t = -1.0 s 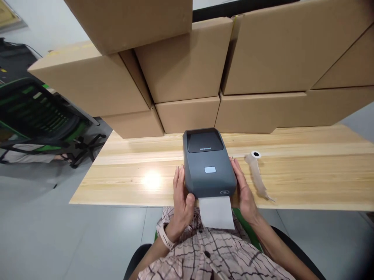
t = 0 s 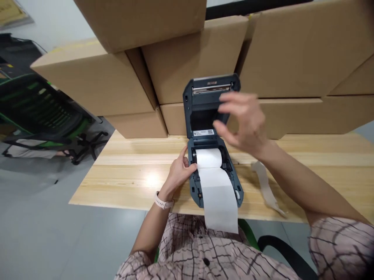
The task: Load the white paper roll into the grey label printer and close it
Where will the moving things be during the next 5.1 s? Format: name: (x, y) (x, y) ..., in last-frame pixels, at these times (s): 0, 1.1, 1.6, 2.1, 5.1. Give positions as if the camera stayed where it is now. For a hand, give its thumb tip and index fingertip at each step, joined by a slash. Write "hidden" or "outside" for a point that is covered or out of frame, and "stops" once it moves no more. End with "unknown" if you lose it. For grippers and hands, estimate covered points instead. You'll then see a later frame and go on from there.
large white paper roll: (209, 159) (239, 143) stops
small white paper roll with black core: (263, 162) (263, 162) (263, 162) (210, 163) (210, 167)
left hand: (194, 163)/(188, 144) (190, 164)/(188, 144) (191, 165)/(189, 144) (192, 164)/(189, 144) (177, 162)/(169, 148)
right hand: (207, 126)/(207, 105) (234, 149)/(234, 123) (265, 168)/(254, 158) (208, 168)/(202, 160) (268, 72)/(225, 79)

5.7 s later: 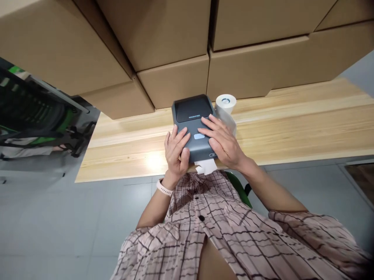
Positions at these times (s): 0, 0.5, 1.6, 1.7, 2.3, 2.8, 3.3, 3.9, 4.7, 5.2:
grey label printer: (196, 129) (197, 129) (192, 114) (194, 114) stops
small white paper roll with black core: (196, 130) (196, 130) (196, 130) (196, 130) (196, 130) (195, 128) (194, 128) (260, 117) (248, 121) (248, 121)
left hand: (185, 147)/(191, 132) (200, 164)/(209, 169) (174, 122)/(169, 115) (181, 122)/(174, 113) (185, 126)/(174, 112) (186, 126)/(175, 113) (179, 129)/(176, 112) (180, 128)/(177, 113) (180, 127)/(173, 114) (180, 128)/(173, 115)
right hand: (210, 138)/(196, 129) (210, 137)/(197, 130) (209, 80)/(197, 30) (198, 29)/outside (184, 60)/(179, 57) (191, 125)/(192, 127) (193, 130)/(192, 128) (257, 121)/(256, 106) (261, 110)/(256, 94) (229, 113)/(216, 104)

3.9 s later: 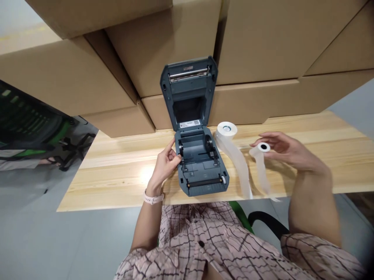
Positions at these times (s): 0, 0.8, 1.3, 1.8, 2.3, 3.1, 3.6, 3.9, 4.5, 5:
large white paper roll: (226, 134) (226, 134) (225, 131) (196, 146) (195, 151) stops
small white paper roll with black core: (263, 149) (250, 150) stops
right hand: (261, 154)/(258, 138) (263, 143)/(256, 126) (231, 142)/(217, 130) (198, 159)/(194, 145) (194, 162)/(190, 150) (197, 198)/(187, 174) (198, 201)/(189, 177) (199, 203)/(190, 178) (199, 202)/(192, 179) (201, 207)/(194, 186)

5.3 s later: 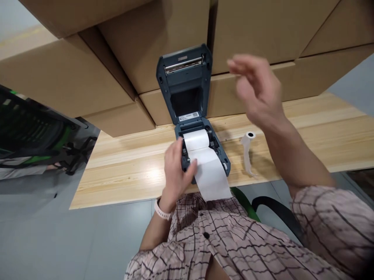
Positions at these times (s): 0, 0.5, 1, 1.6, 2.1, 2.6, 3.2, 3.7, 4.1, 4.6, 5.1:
grey label printer: (196, 131) (197, 132) (200, 146) (200, 145) (200, 146) (199, 149) (202, 151) (199, 141) (197, 133) stops
left hand: (195, 158)/(183, 136) (202, 182)/(213, 166) (192, 193)/(192, 184) (193, 166)/(176, 148) (215, 198)/(211, 198) (192, 189)/(193, 191) (186, 177)/(174, 158) (174, 166)/(172, 144) (189, 156)/(176, 142) (185, 148)/(173, 136) (182, 150)/(184, 142)
right hand: (236, 79)/(230, 56) (228, 18)/(190, 54) (222, 159)/(207, 143) (221, 163)/(222, 134) (219, 160)/(221, 135) (207, 167)/(200, 158) (241, 162)/(232, 142) unknown

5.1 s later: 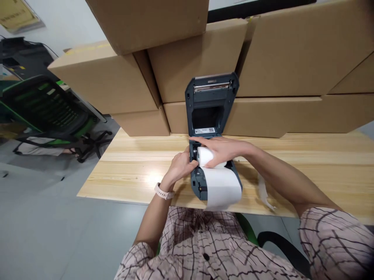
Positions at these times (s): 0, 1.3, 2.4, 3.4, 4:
large white paper roll: (211, 157) (240, 141) stops
small white paper roll with black core: hidden (265, 161) (209, 165) (210, 162) (212, 162)
left hand: (194, 162)/(196, 153) (194, 162)/(197, 150) (195, 163)/(197, 148) (201, 157)/(191, 142) (199, 157)/(187, 143)
right hand: (208, 166)/(190, 138) (267, 169)/(258, 161) (212, 182)/(204, 178) (209, 187)/(204, 179) (212, 194)/(206, 188)

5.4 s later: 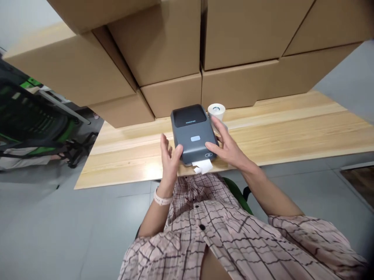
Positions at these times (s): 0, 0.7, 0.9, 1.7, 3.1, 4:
grey label printer: (193, 135) (194, 133) (194, 133) (190, 125) stops
small white paper roll with black core: hidden hidden hidden (189, 131) (237, 120) (236, 126)
left hand: (181, 147)/(164, 133) (203, 173)/(198, 164) (197, 167)/(204, 167) (169, 140)/(166, 135) (179, 138)/(170, 121) (180, 136)/(170, 120)
right hand: (206, 143)/(208, 119) (206, 144)/(210, 120) (206, 144)/(207, 123) (211, 133)/(198, 100) (239, 125)/(222, 114) (220, 121)/(210, 109)

